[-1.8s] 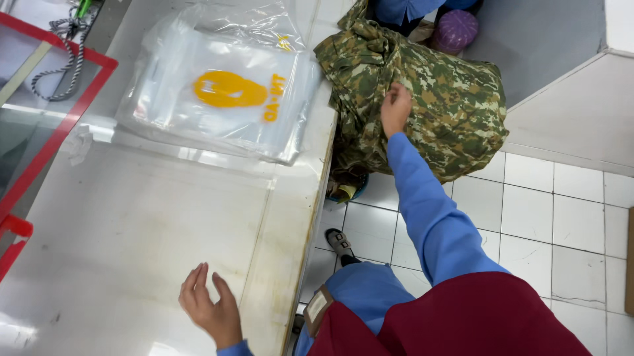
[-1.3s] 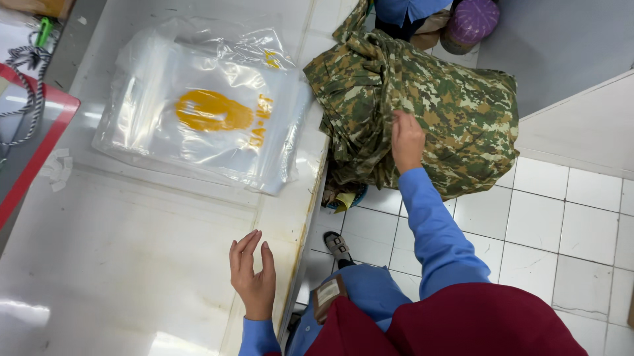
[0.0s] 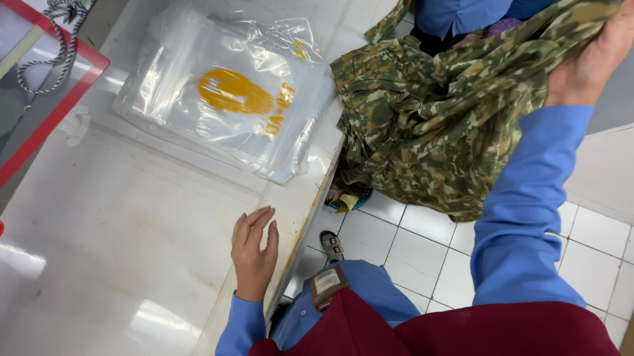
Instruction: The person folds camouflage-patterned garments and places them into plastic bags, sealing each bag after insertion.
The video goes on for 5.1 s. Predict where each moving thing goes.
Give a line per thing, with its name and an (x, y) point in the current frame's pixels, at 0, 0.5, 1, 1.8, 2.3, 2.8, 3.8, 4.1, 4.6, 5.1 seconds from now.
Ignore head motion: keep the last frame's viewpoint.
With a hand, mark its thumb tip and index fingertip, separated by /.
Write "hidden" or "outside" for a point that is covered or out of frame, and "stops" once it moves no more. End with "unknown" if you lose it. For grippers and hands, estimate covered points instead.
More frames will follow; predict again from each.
camouflage shirt: (515, 74) hidden hidden (250, 248) outside outside (139, 334) (119, 325) (119, 332) (138, 334)
left hand: (272, 228)/(274, 216) (263, 212)/(264, 199) (294, 171)/(290, 147) (163, 232)/(160, 249) outside outside outside outside outside outside

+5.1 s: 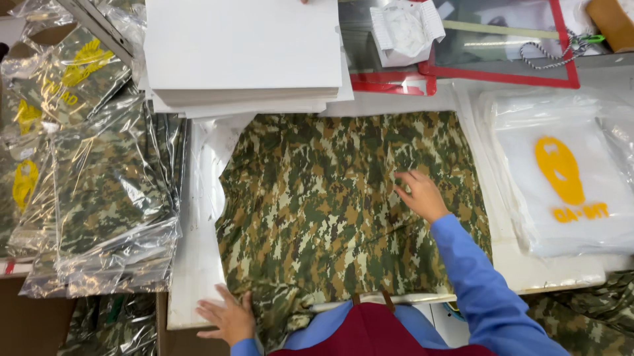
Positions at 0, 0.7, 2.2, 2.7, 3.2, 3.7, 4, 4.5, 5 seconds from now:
camouflage shirt: (352, 208) (357, 207) (354, 210) (354, 208) (353, 210) (358, 207) (358, 212) (376, 199) (369, 196)
white paper sheet: hidden (241, 33) (247, 19) (247, 21) (248, 20) (252, 21) (263, 27) (295, 201) (299, 201)
left hand: (248, 295)/(214, 288) (242, 285)/(229, 276) (235, 263)/(225, 258) (236, 263)/(226, 258) (236, 262)/(227, 257) (235, 262)/(226, 257) (257, 254)/(230, 247) (333, 261)/(322, 248) (257, 297)/(223, 280)
right hand: (397, 193)/(397, 181) (407, 204)/(411, 185) (328, 64)/(319, 64) (332, 81)/(333, 66) (343, 64)/(320, 57) (348, 66)/(349, 72) (382, 30)/(375, 40) (389, 212)/(365, 220) (348, 213)/(365, 202)

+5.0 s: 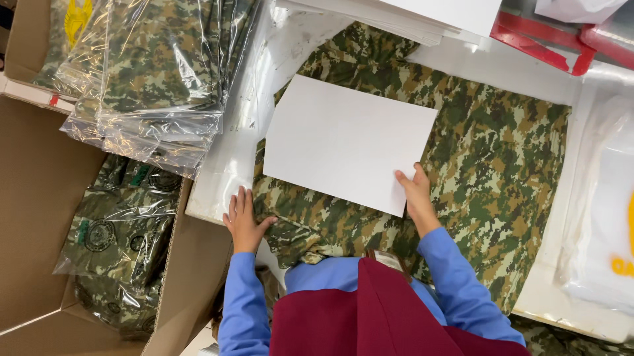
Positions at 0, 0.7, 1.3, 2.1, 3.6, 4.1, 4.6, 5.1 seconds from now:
camouflage shirt: (431, 168) (426, 169) (427, 154) (441, 153) (429, 182) (402, 197) (439, 203) (454, 198)
white paper sheet: (349, 144) (340, 150) (339, 148) (360, 125) (363, 154) (325, 179) (362, 183) (362, 180)
left hand: (277, 222)/(250, 194) (282, 227)/(252, 196) (306, 243)/(282, 252) (328, 136)/(322, 134) (319, 95)/(310, 105) (289, 181)/(292, 189) (331, 184)/(335, 188) (332, 186)/(341, 185)
right hand: (398, 177)/(419, 172) (386, 186)/(405, 180) (386, 185)/(418, 169) (469, 260)/(467, 232) (569, 178)/(568, 181) (527, 220)/(547, 228) (557, 203)/(608, 195) (375, 181)/(367, 195)

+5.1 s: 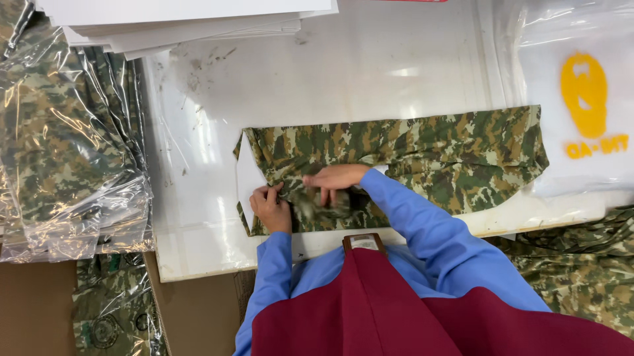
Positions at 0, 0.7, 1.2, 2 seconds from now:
camouflage shirt: (386, 163) (388, 161) (381, 170) (372, 162)
left hand: (274, 200)/(281, 196) (263, 183)/(262, 185) (268, 180)/(263, 186) (264, 181)/(258, 184)
right hand: (304, 182)/(309, 194) (272, 196)/(277, 196) (303, 134)/(299, 127) outside

